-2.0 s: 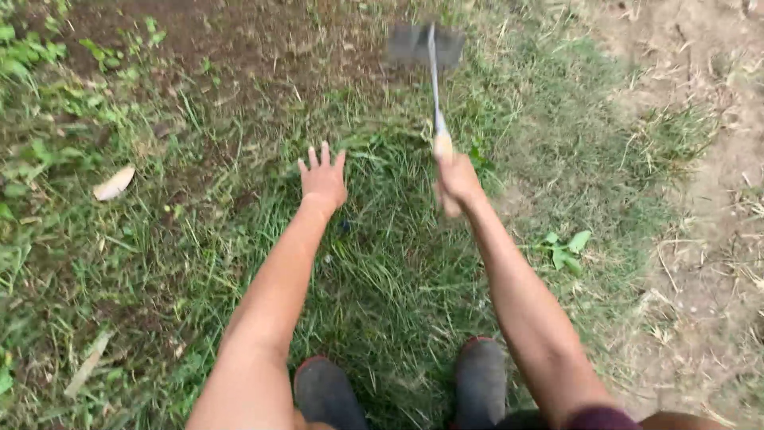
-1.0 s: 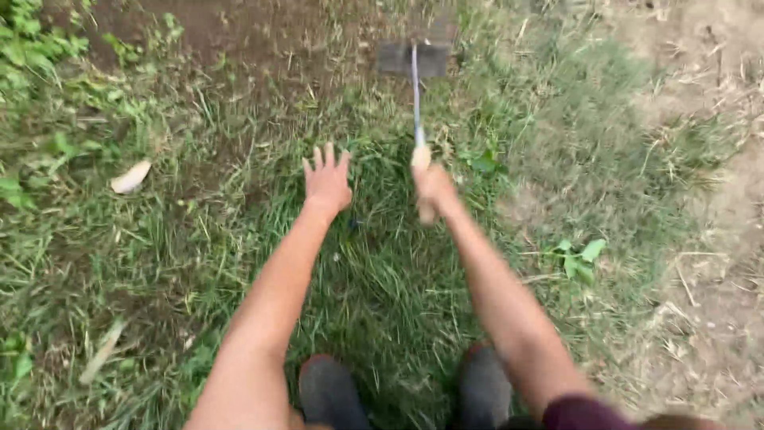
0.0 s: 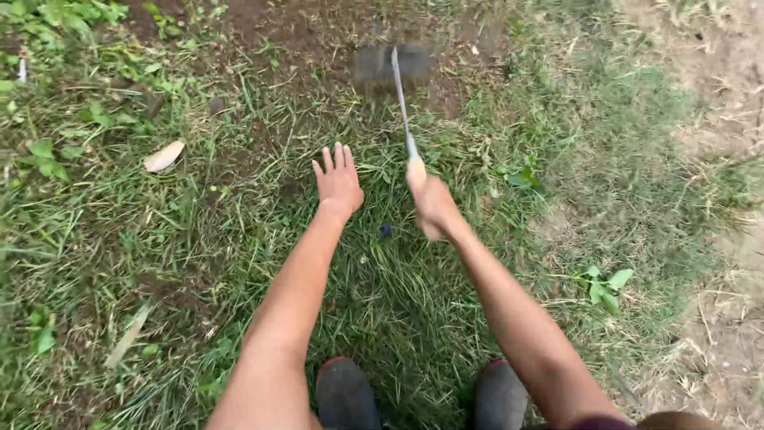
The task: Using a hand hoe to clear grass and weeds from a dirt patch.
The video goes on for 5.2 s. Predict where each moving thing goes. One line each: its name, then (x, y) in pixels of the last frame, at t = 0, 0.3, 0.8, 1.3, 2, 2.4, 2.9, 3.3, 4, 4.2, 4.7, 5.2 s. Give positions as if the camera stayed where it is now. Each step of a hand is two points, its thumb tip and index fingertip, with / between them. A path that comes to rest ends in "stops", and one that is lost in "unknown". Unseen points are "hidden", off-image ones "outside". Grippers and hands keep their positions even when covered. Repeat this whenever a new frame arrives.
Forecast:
hand hoe with wooden handle: (406, 124) (388, 74) (413, 112) (435, 169) (489, 93) (477, 120) (478, 134) (499, 143) (500, 136) (501, 127) (435, 175) (422, 192)
left hand: (352, 184)/(344, 145) (349, 190)/(338, 148) (353, 180)/(330, 138) (374, 169)/(367, 132) (379, 182)/(379, 142) (383, 174)/(378, 131) (431, 178)/(427, 139) (430, 170)/(423, 129) (392, 169)/(404, 160) (336, 182)/(343, 177) (338, 182)/(325, 158) (325, 186)/(317, 156)
right hand: (410, 174)/(418, 186) (396, 146)/(399, 159) (416, 168)/(422, 179) (445, 226)/(452, 231) (481, 140)/(476, 161) (470, 175)/(471, 199) (472, 179)/(472, 203) (493, 199)/(494, 218) (505, 185)/(499, 204) (501, 165)/(499, 194) (442, 227)/(447, 246) (432, 242)/(439, 264)

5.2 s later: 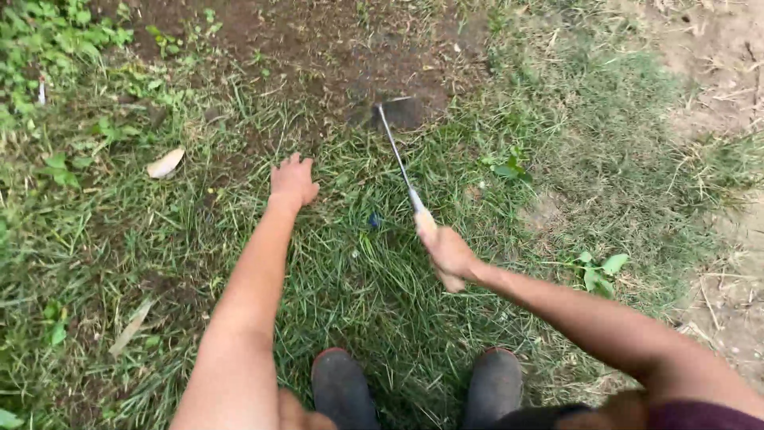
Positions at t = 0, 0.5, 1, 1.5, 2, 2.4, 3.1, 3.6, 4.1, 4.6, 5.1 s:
hand hoe with wooden handle: (407, 182) (401, 168) (371, 140) (399, 115) (410, 151) (435, 158) (444, 159) (444, 157) (439, 152) (436, 143) (424, 131)
left hand: (317, 183)/(309, 155) (308, 186)/(298, 152) (301, 189)/(297, 183) (285, 156)/(271, 133) (303, 166)/(299, 143) (360, 207)/(359, 164) (350, 237)/(355, 189) (357, 232)/(364, 189) (331, 235)/(334, 194) (311, 268)/(310, 225) (282, 238)/(280, 198)
right hand: (420, 230)/(428, 252) (413, 220)/(425, 239) (390, 198)/(396, 201) (414, 185)/(415, 195) (415, 202)/(418, 214) (439, 215)/(439, 231) (444, 208)/(451, 211) (446, 208)/(462, 198) (436, 204)/(454, 192) (424, 180)/(440, 179) (419, 164)/(433, 159)

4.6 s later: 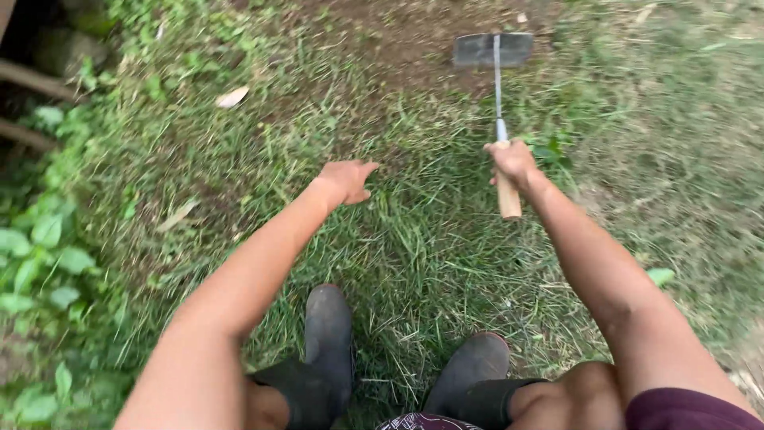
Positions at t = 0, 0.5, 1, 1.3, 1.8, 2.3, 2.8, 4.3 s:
hand hoe with wooden handle: (499, 115) (489, 101) (438, 186) (457, 184) (478, 123) (485, 113) (497, 108) (531, 126)
clump of cut grass: hidden hidden hidden hidden (392, 184) (251, 217) hidden hidden
left hand: (368, 197)/(375, 164) (351, 171)/(357, 141) (355, 142)/(353, 119) (388, 142)/(384, 121) (386, 180)/(400, 164) (235, 241)/(233, 226) (339, 181)/(350, 155) (295, 203)/(298, 202)
right hand: (482, 147)/(498, 152) (479, 130)/(494, 130) (420, 221)/(427, 232) (449, 222)/(450, 234) (469, 156)/(478, 168) (474, 142)/(482, 157) (491, 135)/(497, 148) (511, 151)/(513, 164)

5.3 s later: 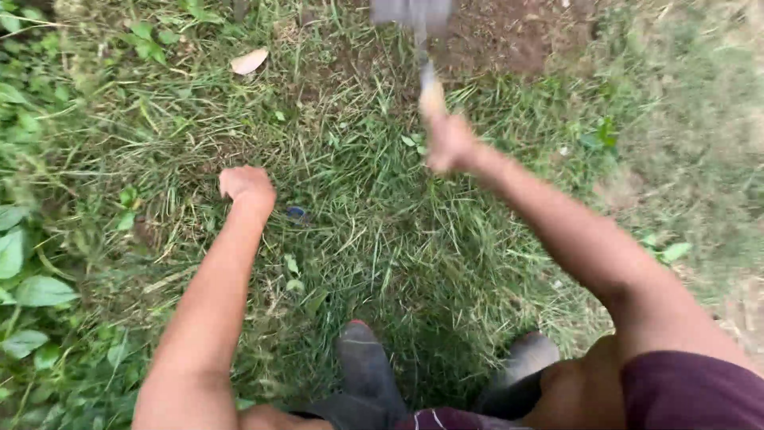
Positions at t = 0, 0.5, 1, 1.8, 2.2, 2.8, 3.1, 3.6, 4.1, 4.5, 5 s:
hand hoe with wooden handle: (425, 62) (426, 65) (420, 80) (417, 61) (414, 50) (407, 177) (445, 79) (420, 68) (445, 58) (459, 76) (468, 59)
left hand: (257, 195)/(251, 188) (305, 169)/(292, 151) (441, 97)/(441, 129) (420, 81)/(421, 110) (407, 73)/(414, 104) (414, 199)/(422, 219) (450, 119)/(446, 123) (406, 108)/(405, 116) (342, 176)/(337, 145) (344, 181)/(340, 152) (344, 185)/(338, 167)
right hand: (438, 123)/(436, 138) (421, 121)/(427, 141) (418, 148)/(412, 159) (404, 121)/(393, 142) (402, 128)/(395, 151) (418, 249)/(409, 255) (423, 162)/(417, 163) (418, 113)/(425, 122) (457, 103)/(467, 129) (465, 127)/(466, 141) (470, 111)/(477, 137)

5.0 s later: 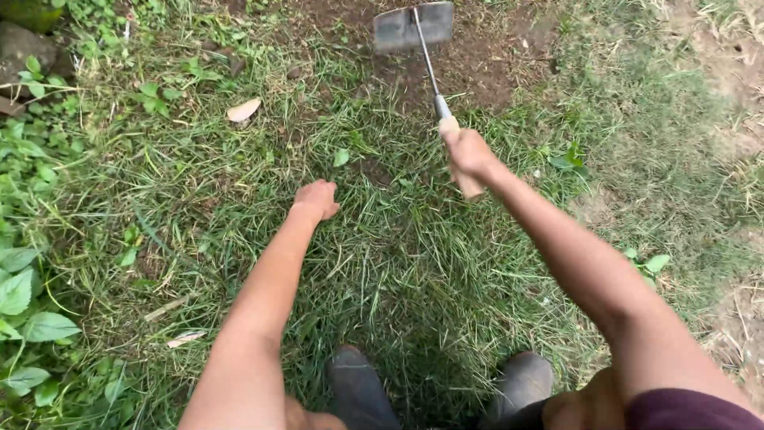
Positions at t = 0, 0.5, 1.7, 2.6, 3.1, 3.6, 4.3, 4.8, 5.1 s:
hand hoe with wooden handle: (434, 91) (432, 140) (468, 181) (467, 177) (491, 163) (537, 118) (497, 171) (471, 155) (458, 126)
left hand: (338, 210)/(331, 194) (345, 201)/(339, 159) (330, 221)/(328, 204) (331, 225)/(330, 208) (372, 204)/(374, 186) (378, 200)/(381, 180) (383, 207)/(388, 190) (351, 156)/(351, 147) (351, 175)/(349, 158)
right hand: (442, 134)/(451, 156) (434, 174)/(436, 182) (485, 213)/(486, 223) (482, 213)/(488, 224) (500, 199)/(505, 216) (534, 151)/(532, 163) (507, 205)/(507, 218) (481, 193)/(480, 202) (462, 154)/(465, 169)

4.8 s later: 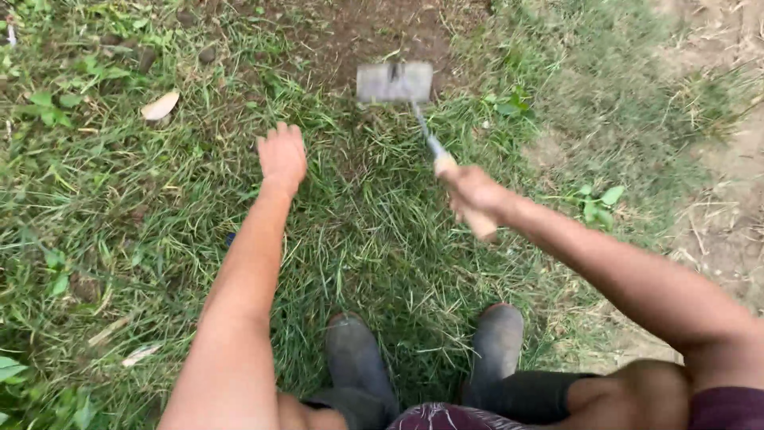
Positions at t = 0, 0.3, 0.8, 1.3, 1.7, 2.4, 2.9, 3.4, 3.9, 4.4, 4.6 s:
hand hoe with wooden handle: (427, 134) (408, 102) (400, 164) (429, 187) (454, 178) (518, 121) (403, 66) (434, 70) (379, 83) (380, 104) (397, 162)
left hand: (295, 147)/(294, 137) (299, 169)/(293, 149) (282, 149)/(280, 136) (293, 151)/(292, 132) (338, 131)/(330, 107) (369, 169)/(383, 158) (262, 207)/(226, 194) (320, 158)/(326, 156) (231, 144)/(219, 140) (269, 132)/(258, 120) (268, 130)/(252, 112)
right hand: (442, 175)/(443, 184) (417, 133)/(423, 149) (413, 207)/(422, 217) (442, 226)/(454, 235) (466, 221)/(474, 234) (520, 161)/(518, 180) (407, 96)/(416, 117) (443, 109)/(448, 125) (391, 123)/(393, 135) (394, 146)/(400, 156) (423, 206)/(426, 219)

